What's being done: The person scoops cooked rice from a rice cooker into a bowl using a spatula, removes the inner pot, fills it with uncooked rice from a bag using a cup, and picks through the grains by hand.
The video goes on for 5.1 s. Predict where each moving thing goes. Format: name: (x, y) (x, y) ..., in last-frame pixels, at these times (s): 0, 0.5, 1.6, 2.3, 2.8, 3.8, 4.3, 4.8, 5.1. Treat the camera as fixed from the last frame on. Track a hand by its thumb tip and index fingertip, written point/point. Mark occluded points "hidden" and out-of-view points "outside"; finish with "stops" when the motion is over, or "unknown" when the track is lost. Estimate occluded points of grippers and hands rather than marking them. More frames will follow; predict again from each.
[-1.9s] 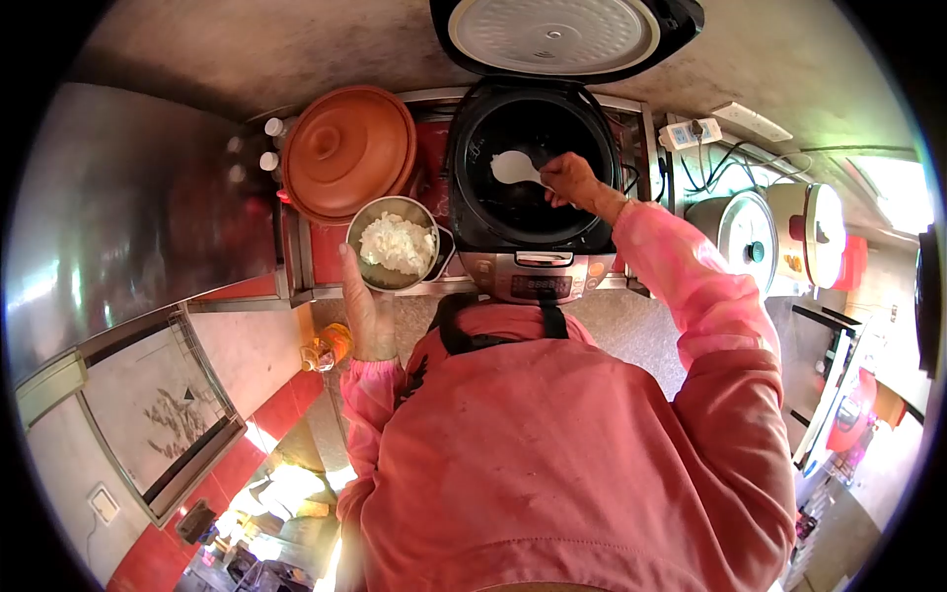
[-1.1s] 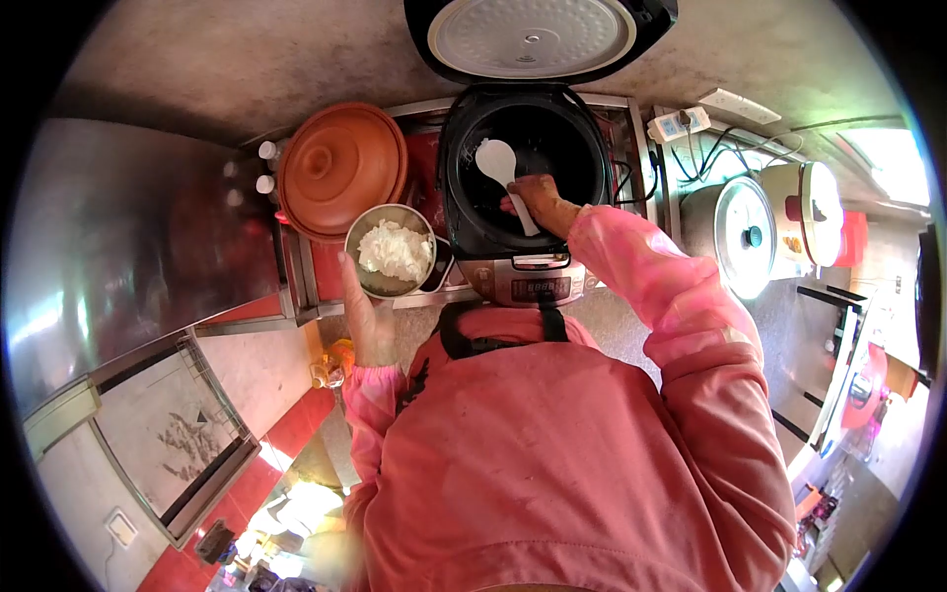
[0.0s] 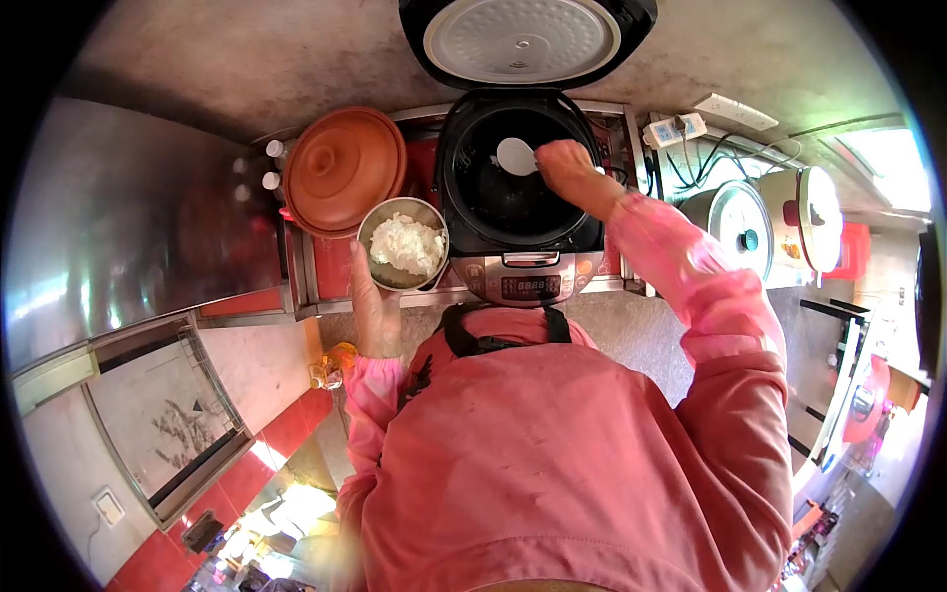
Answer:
metal bowl of cooked rice: (404, 244) (388, 252) (404, 240) (412, 212) (433, 218) (325, 289) (325, 264) stops
white rice spatula: (524, 158) (506, 168) (506, 156) (507, 163) (531, 175) (553, 199) (625, 168) (618, 160) (620, 159)
left hand: (350, 247)/(370, 235) (338, 261)/(357, 248) (350, 245)/(368, 234) (362, 211)/(376, 205) (380, 215)/(395, 204) (308, 300)/(321, 296) (309, 273)/(320, 276) (322, 295)/(325, 302) (321, 287)/(323, 285)
right hand: (549, 166)/(547, 164) (517, 177)/(518, 178) (523, 168)/(517, 168) (532, 177)/(524, 169) (561, 193)/(556, 172) (573, 206)/(555, 211) (603, 202)/(596, 198) (598, 185)/(597, 181) (599, 183)/(597, 178)

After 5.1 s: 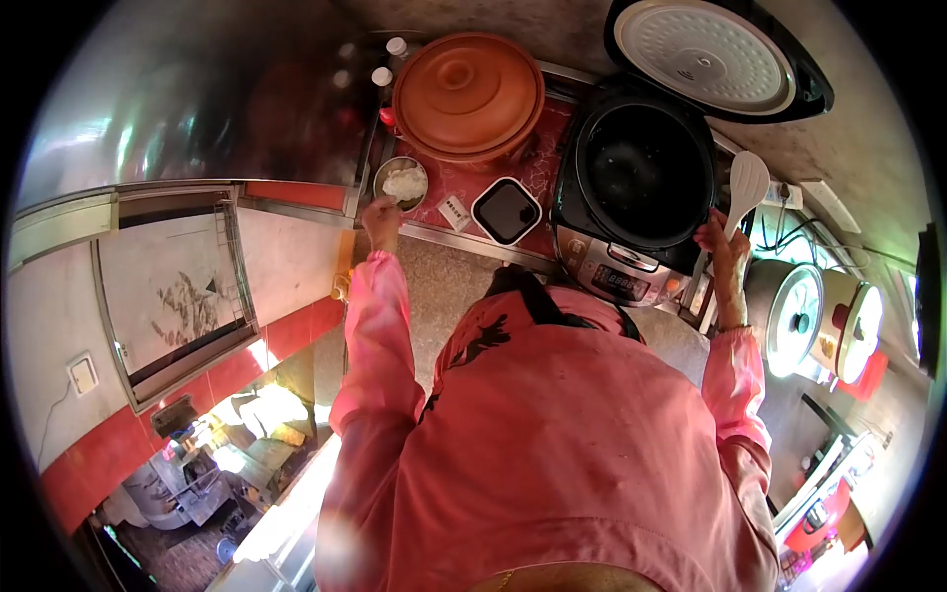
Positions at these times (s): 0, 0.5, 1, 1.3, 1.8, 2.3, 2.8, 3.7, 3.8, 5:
white rice spatula: (740, 204) (740, 201) (744, 206) (759, 212) (833, 284) (577, 335) (498, 454) (442, 524) (436, 520) outside
black rice cooker inner pot: (644, 173) (644, 173) (644, 173) (645, 172) (675, 204) (476, 380) (462, 471) (480, 543) (462, 502) (461, 580)
left hand: (393, 203)/(396, 201) (417, 182)/(410, 189) (593, 144)/(582, 127) (596, 138)/(575, 135) (618, 183)/(601, 185) (415, 478)/(409, 492) (469, 555)/(472, 563) outside outside (554, 578)/(558, 574)
right hand: (715, 216)/(711, 210) (714, 220)/(711, 213) (717, 222)/(710, 215) (731, 226)/(720, 216) (788, 283)/(781, 260) (554, 368)/(561, 365) (478, 460)/(477, 440) (482, 522)/(473, 514) (475, 517)/(466, 508) (456, 591)/(450, 583)

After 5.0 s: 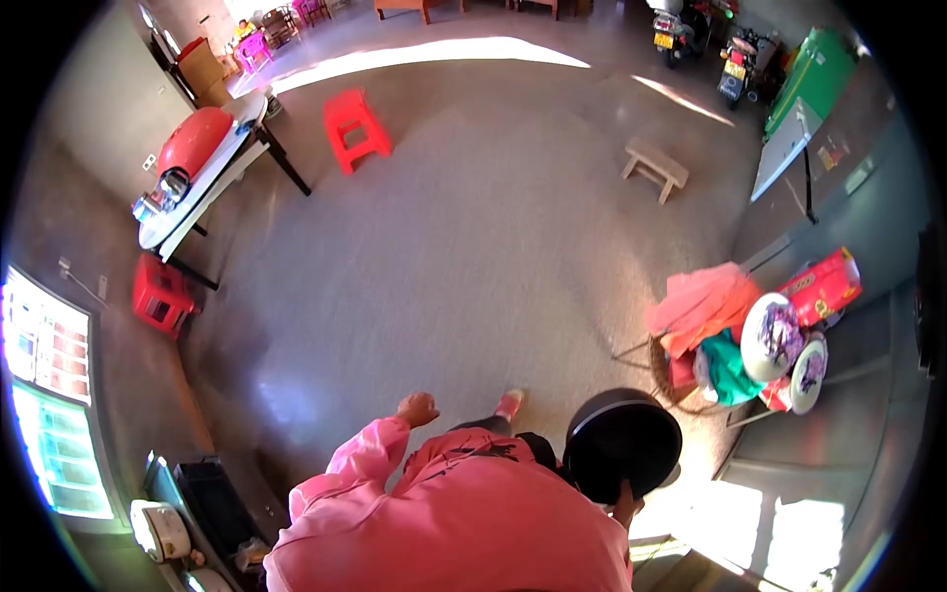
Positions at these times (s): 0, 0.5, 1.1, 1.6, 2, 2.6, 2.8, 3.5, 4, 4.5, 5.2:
white rice spatula: (670, 477) (732, 396) (770, 272) (771, 258) (795, 279) (796, 281) (800, 270) (795, 239) (793, 235) (794, 234) (798, 256)
black rice cooker inner pot: (621, 445) (697, 361) (739, 241) (753, 234) (785, 259) (794, 280) (797, 277) (793, 258) (792, 255) (792, 254) (797, 264)
left hand: (436, 412)/(429, 411) (611, 248)/(604, 246) (594, 177)/(588, 177) (710, 142)/(707, 143) (791, 183)/(788, 184) (849, 271)/(848, 271) (831, 287)/(829, 291) (808, 293)/(805, 296) (803, 289)/(800, 292) (803, 295)/(800, 298) (847, 282)/(843, 289)
right hand: (624, 479)/(627, 482) (697, 391)/(688, 394) (743, 254)/(740, 260) (750, 231)/(741, 240) (782, 254)/(773, 260) (791, 264)/(782, 269) (796, 258)/(786, 260) (797, 238)/(787, 240) (800, 237)/(782, 234) (800, 235)/(781, 231) (796, 245)/(788, 246)

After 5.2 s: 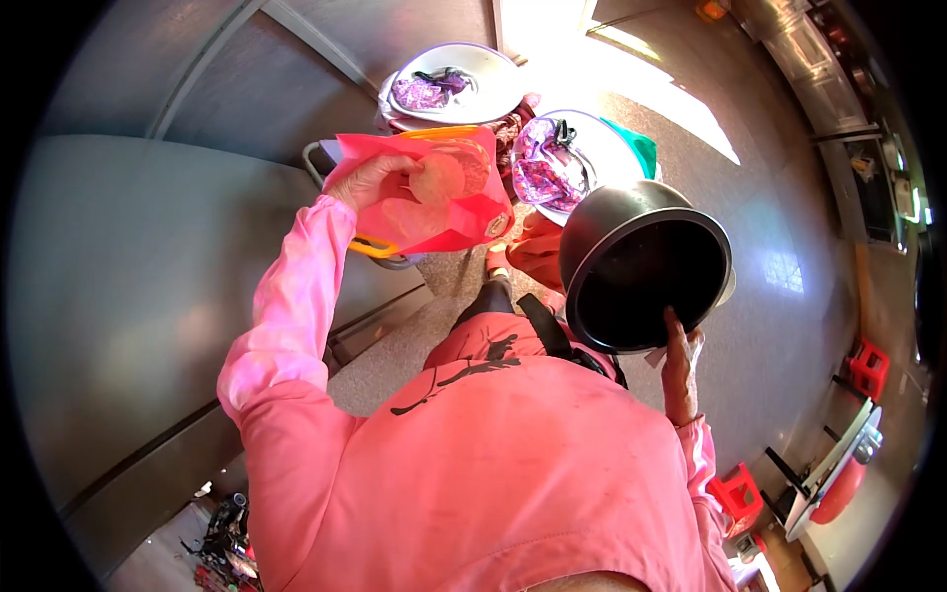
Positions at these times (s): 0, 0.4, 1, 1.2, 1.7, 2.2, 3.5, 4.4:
white rice spatula: (727, 290) (719, 250) (683, 216) (674, 213) (673, 229) (674, 240) (710, 291) (706, 276)
black rice cooker inner pot: (645, 271) (627, 263) (598, 253) (591, 252) (585, 265) (586, 268) (634, 274) (629, 259)
translucent plastic measuring cup: (436, 179) (409, 168) (438, 181) (516, 231) (614, 264) (594, 273) hidden (461, 161)
left hand: (415, 163)/(427, 158) (383, 155)/(403, 149) (403, 160)/(431, 151) (489, 200)/(511, 191) (596, 282)/(625, 245) (586, 299)/(583, 237) (460, 209)/(457, 196) (444, 137)/(457, 140)
right hand: (669, 310)/(662, 312) (667, 292)/(663, 290) (658, 272)/(649, 261) (649, 268)/(644, 259) (644, 284)/(641, 278) (640, 290)/(637, 285) (658, 310)/(653, 316) (657, 297)/(649, 299)

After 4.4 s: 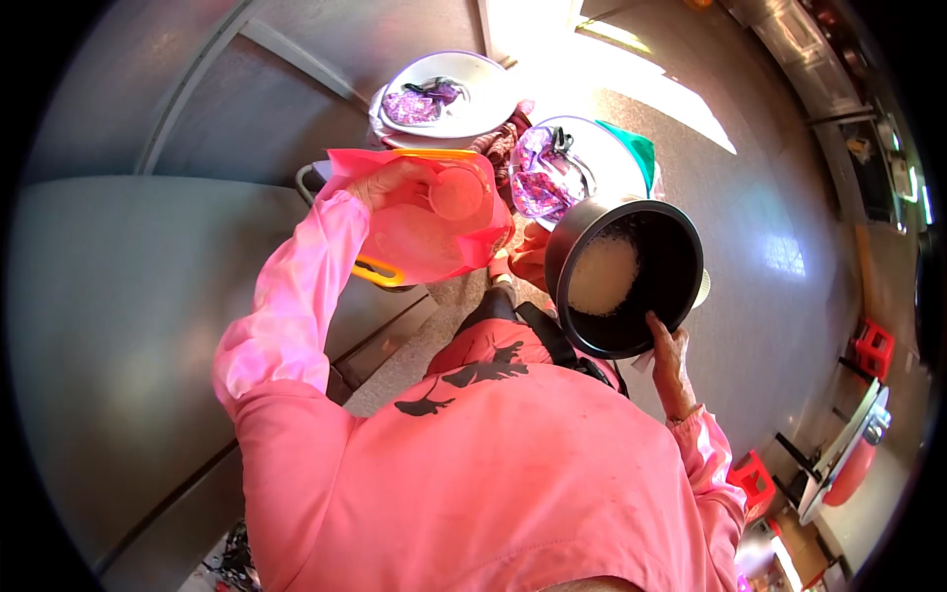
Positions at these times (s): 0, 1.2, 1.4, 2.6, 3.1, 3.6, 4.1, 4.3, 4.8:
white rice spatula: (701, 292) (705, 290) (707, 289) (703, 281) (695, 274) stops
translucent plastic measuring cup: (456, 192) (386, 210) (380, 214) (458, 235) (638, 304) (641, 288) (642, 307) (632, 273) (638, 293)
left hand: (437, 171)/(451, 170) (367, 209)/(367, 187) (355, 214)/(357, 192) (413, 234)/(439, 200) (621, 328)/(637, 273) (623, 315)/(636, 259) (619, 332)/(636, 276) (622, 302)/(620, 236) (628, 322)/(621, 250)

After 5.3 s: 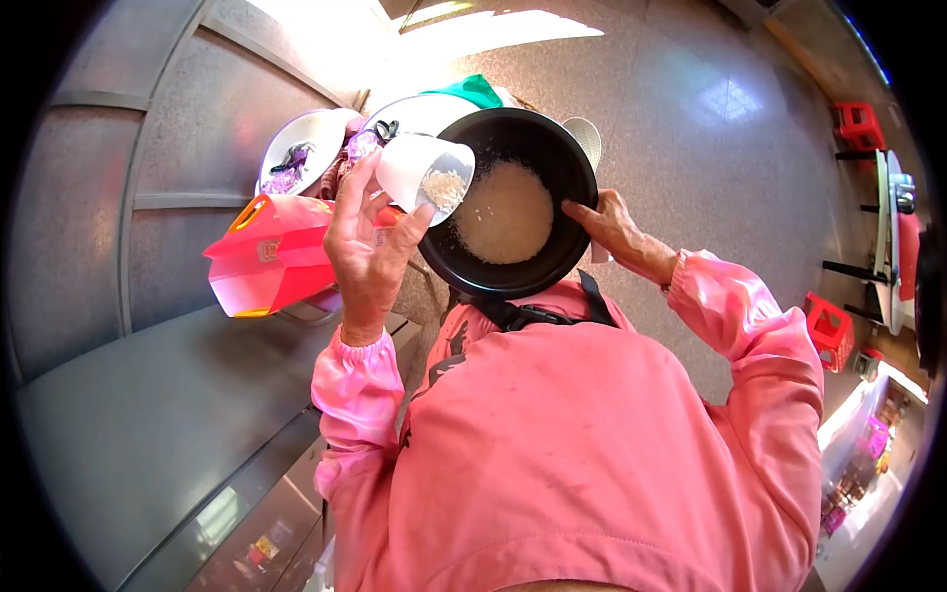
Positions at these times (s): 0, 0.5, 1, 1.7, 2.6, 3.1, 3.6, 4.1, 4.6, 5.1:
white rice spatula: (586, 145) (600, 148) (610, 152) (621, 148) (740, 206) (761, 156) (756, 52) outside outside outside
black rice cooker inner pot: (506, 203) (513, 194) (522, 176) (521, 170) (675, 184) (704, 134) (702, 29) outside outside outside
translucent plastic measuring cup: (425, 178) (436, 175) (218, 207) hidden hidden hidden hidden hidden hidden hidden
left hand: (431, 210)/(381, 152) (438, 202)/(398, 148) (192, 224)/(201, 207) (443, 148)/(420, 157) (694, 147)/(697, 139) (722, 98)/(717, 94) outside outside outside outside
right hand: (568, 206)/(571, 213) (574, 205)/(575, 214) (566, 203)/(567, 215) (575, 193)/(578, 208) (703, 218)/(695, 221) (734, 163)/(728, 168) (729, 49)/(726, 54) outside outside outside

